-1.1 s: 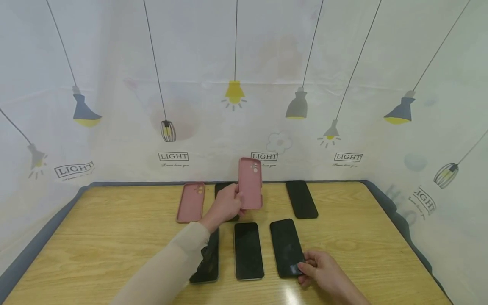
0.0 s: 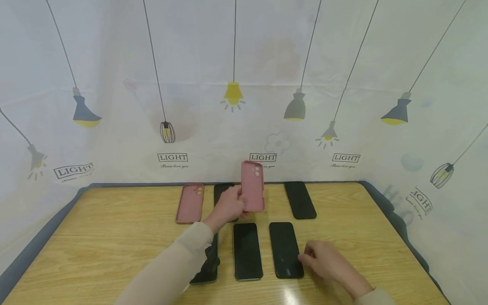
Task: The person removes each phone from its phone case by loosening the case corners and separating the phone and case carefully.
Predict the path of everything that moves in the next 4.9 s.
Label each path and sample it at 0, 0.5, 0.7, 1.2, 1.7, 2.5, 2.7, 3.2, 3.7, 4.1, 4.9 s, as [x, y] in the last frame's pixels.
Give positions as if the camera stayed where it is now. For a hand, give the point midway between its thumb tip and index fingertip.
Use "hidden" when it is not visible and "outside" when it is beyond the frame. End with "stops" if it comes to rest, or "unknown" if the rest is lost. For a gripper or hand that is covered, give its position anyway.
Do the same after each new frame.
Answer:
pink phone case: [253, 186] [255, 189] [255, 192] [256, 197] [258, 200] [262, 199] stops
left hand: [247, 193] [249, 197] [250, 199] [251, 203] [253, 205] [253, 208] [254, 209] [255, 208] [256, 202] [258, 206] [261, 213]
right hand: [299, 253] [295, 236] [296, 228] [294, 225] [294, 225] [297, 222] [297, 222] [301, 221] [305, 217] [306, 214] [309, 209]

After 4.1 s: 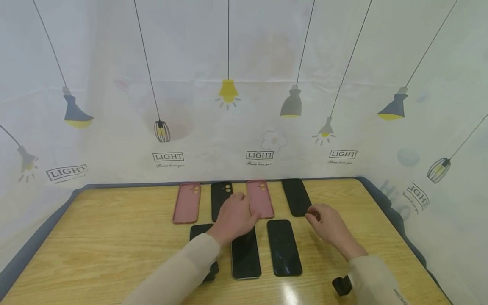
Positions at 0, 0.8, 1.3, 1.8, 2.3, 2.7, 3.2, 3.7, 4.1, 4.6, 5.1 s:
black smartphone: [297, 197] [297, 197] [297, 197] [297, 196] [298, 195] [298, 195] [294, 196] [285, 195] [273, 197] [260, 202] [257, 204]
left hand: [255, 205] [259, 211] [266, 217] [268, 217] [266, 218] [261, 216] [252, 210] [247, 203] [248, 202] [255, 212] [254, 215]
right hand: [304, 212] [306, 206] [303, 208] [300, 207] [300, 207] [305, 203] [302, 199] [295, 201] [284, 206] [271, 214] [265, 218]

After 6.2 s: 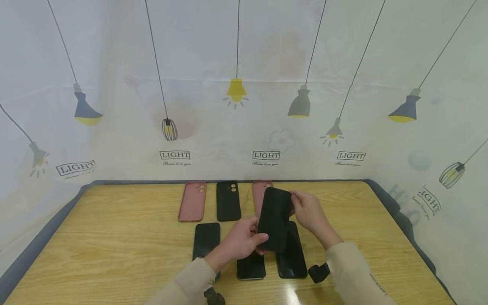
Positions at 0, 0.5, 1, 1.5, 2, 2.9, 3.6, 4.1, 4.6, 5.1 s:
black smartphone: [274, 219] [276, 221] [276, 221] [272, 220] [273, 221] [274, 223] [273, 216] [269, 206] stops
black phone case: hidden hidden hidden hidden hidden [275, 223] [274, 216] [269, 206] stops
left hand: [268, 228] [270, 231] [269, 232] [266, 229] [266, 231] [267, 231] [265, 225] [264, 215] stops
right hand: [288, 193] [290, 194] [290, 195] [287, 193] [286, 195] [287, 195] [287, 199] [280, 214] [278, 219] [280, 220]

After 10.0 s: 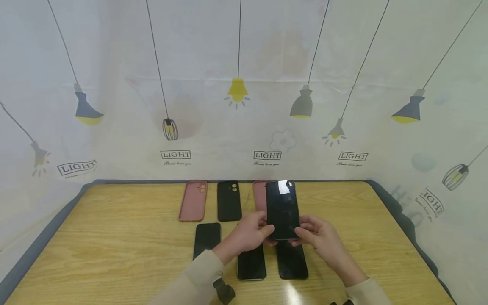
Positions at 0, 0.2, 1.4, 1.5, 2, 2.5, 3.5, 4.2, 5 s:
black smartphone: [284, 209] [288, 209] [321, 213] [323, 215] [328, 223] [330, 232] [331, 248] stops
black phone case: [270, 208] [272, 208] [287, 199] [288, 198] [291, 193] [296, 191] [299, 191] [298, 193] [302, 195]
left hand: [274, 224] [277, 222] [281, 211] [282, 209] [286, 203] [290, 202] [292, 203] [292, 204] [296, 205]
right hand: [292, 220] [296, 220] [329, 224] [330, 226] [337, 234] [341, 241] [342, 255] [341, 260] [341, 252]

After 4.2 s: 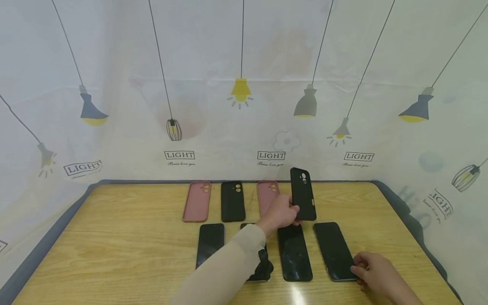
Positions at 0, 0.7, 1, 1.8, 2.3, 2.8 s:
right hand: [346, 262] [346, 254] [340, 236] [330, 215] [329, 211] unknown

